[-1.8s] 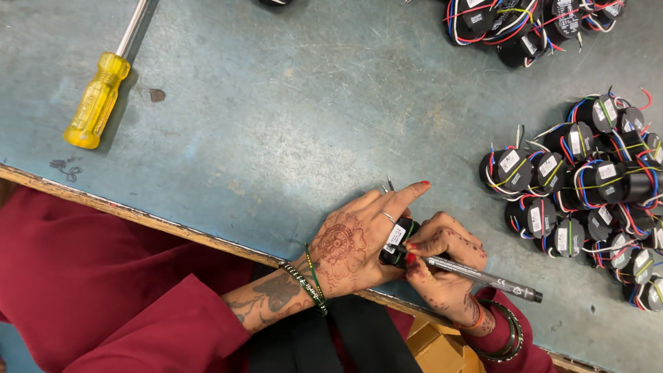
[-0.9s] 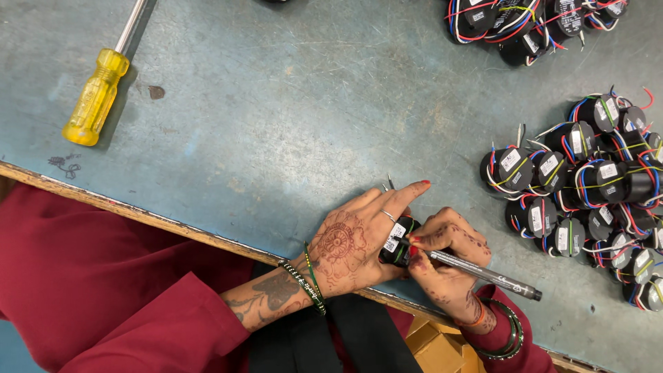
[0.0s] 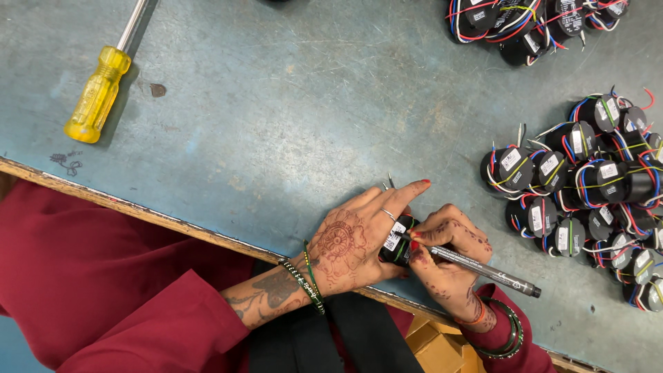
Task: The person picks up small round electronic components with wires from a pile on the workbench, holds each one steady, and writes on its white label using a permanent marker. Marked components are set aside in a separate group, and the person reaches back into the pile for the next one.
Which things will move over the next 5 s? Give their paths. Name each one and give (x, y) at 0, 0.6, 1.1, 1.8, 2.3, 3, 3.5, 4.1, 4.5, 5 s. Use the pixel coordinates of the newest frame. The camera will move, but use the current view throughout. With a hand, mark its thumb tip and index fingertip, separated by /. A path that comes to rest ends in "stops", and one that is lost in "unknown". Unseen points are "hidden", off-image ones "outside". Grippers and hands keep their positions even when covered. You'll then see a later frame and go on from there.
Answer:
black permanent marker: (476, 266) (491, 238) (441, 202) (409, 198) (408, 200) (456, 235) (471, 241) (465, 276) (467, 279) (462, 284)
round black wired component with green band: (398, 240) (394, 234) (558, 189) hidden hidden hidden hidden hidden hidden hidden
round black wired component with red band: hidden hidden hidden hidden (477, 44) (365, 233) (374, 226) (374, 233) (380, 243) (380, 251)
left hand: (402, 273)/(427, 181) (401, 268)/(423, 174) (546, 233)/(647, 157) (496, 57)/outside (468, 80)/(493, 11) (356, 253)/(389, 208) (344, 251)/(402, 191) (351, 256)/(408, 201) (350, 284)/(409, 211) (368, 276)/(423, 217)
right hand: (412, 246)/(420, 239) (451, 217)/(452, 220) (400, 182)/(398, 181) (378, 185)/(376, 187) (381, 189)/(379, 188) (417, 227)/(412, 220) (437, 235)/(426, 222) (408, 266)/(407, 261) (411, 269)/(412, 264) (402, 278)/(403, 266)

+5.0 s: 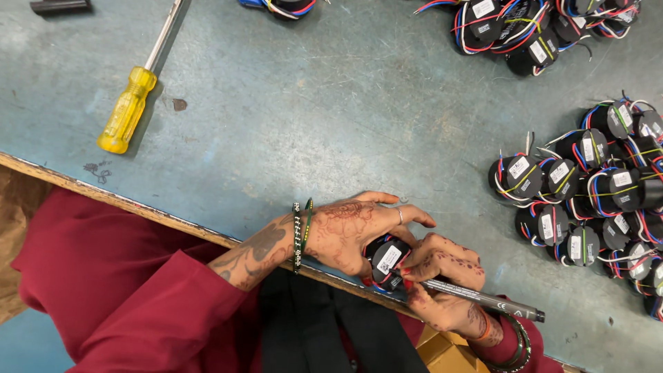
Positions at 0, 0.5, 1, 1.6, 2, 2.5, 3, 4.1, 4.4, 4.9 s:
black permanent marker: (473, 295) (468, 296) (466, 293) (473, 288) (471, 289) (473, 286) (474, 282) (455, 216) (459, 212) (435, 212)
round black wired component with red band: (390, 260) (392, 262) (392, 262) (393, 262) (393, 262) (393, 261) (392, 261) (456, 164) outside (651, 202)
left hand: (377, 285)/(433, 226) (383, 287)/(435, 224) (381, 282)/(434, 223) (379, 283)/(433, 224) (382, 283)/(434, 224) (380, 283)/(434, 222) (383, 282)/(435, 223) (436, 198)/(475, 120) outside (443, 59)/outside
right hand: (411, 288)/(413, 276) (408, 282)/(411, 273) (409, 278)/(413, 272) (412, 276)/(416, 269) (410, 274)/(414, 268) (411, 270)/(415, 264) (412, 266)/(416, 259) (430, 200)/(427, 199) (433, 197)/(428, 187) (403, 200)/(400, 200)

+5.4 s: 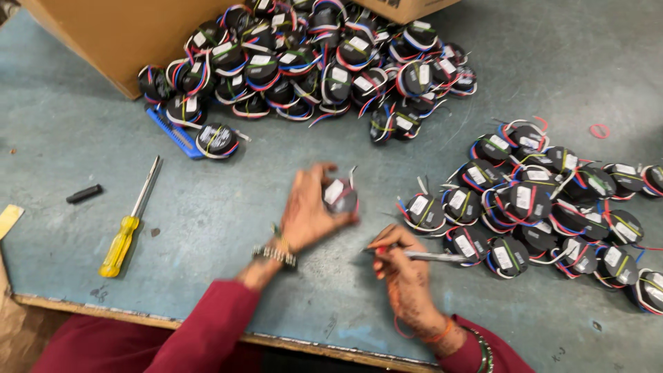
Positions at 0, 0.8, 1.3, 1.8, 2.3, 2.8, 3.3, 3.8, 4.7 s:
black permanent marker: (416, 255) (440, 298) (447, 316) (451, 321) (446, 317) (435, 313) (434, 312) (433, 309) (437, 304)
round black wired component with red band: (339, 196) (351, 289) (348, 295) stops
left hand: (355, 220)/(333, 168) (381, 325)/(360, 240) (372, 322)/(361, 241) (372, 331)/(364, 245) (375, 326)/(360, 239) stops
right hand: (382, 250)/(379, 250) (392, 303)/(392, 294) (395, 315)/(396, 307) (398, 318)/(397, 309) (394, 311)/(393, 303) (383, 309)/(383, 300) (384, 308)/(383, 300) (384, 306)/(386, 298) (387, 301)/(388, 291)

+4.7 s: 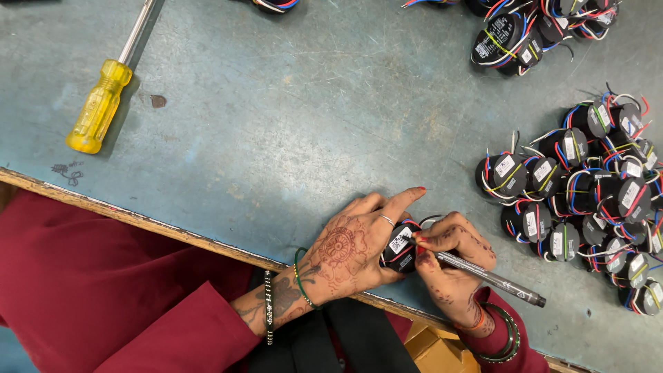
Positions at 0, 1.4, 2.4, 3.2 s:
black permanent marker: (478, 271) (425, 278) (410, 263) (455, 247)
round black wired component with red band: (402, 247) (406, 132) hidden hidden
round black wired component with green band: hidden outside outside (391, 219)
left hand: (405, 273)/(422, 187) (428, 169)/(421, 86) outside (369, 253)/(401, 190)
right hand: (418, 252)/(424, 243) (390, 261)/(392, 257) (374, 252)/(381, 248) (408, 230)/(408, 221)

